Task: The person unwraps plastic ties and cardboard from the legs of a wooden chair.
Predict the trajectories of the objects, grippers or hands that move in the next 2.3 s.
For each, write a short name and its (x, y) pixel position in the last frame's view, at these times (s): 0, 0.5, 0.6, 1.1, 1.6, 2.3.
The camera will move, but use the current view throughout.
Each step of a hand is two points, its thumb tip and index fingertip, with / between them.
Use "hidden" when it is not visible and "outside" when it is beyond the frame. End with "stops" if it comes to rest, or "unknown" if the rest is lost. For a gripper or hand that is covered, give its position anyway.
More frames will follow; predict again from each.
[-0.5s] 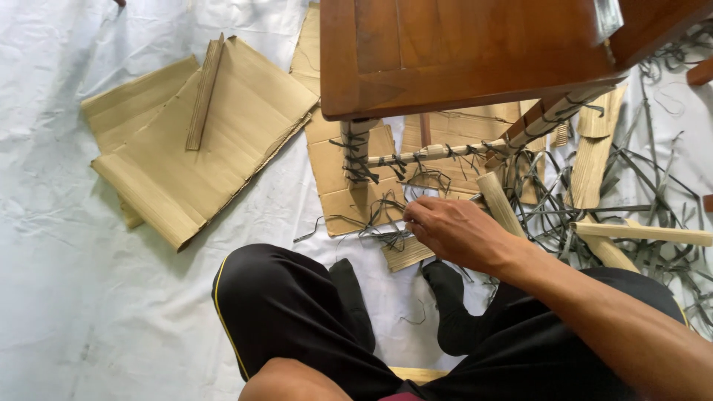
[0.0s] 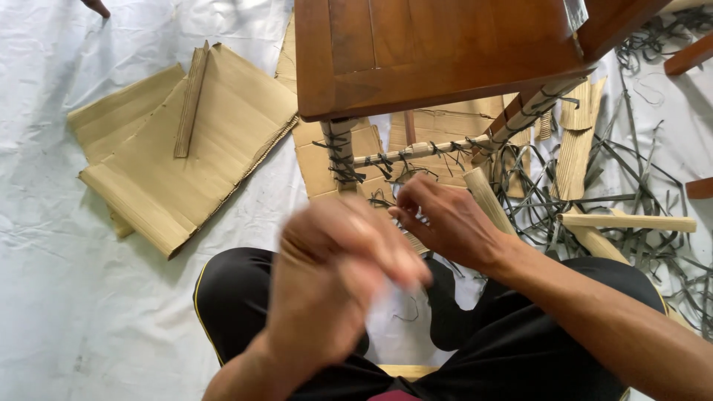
wooden chair: (448, 61) (448, 61) (448, 61) (447, 56) (444, 58) (466, 62)
left hand: (366, 277)/(364, 249) (270, 132)/(282, 126) (279, 122)/(273, 109) (289, 59)/(301, 79) (308, 61)/(321, 88) (350, 86)/(353, 112)
right hand: (397, 215)/(405, 203) (542, 382)/(542, 350) (503, 171)/(509, 146) (551, 64)/(525, 89) (518, 62)/(495, 79) (562, 58)/(541, 78)

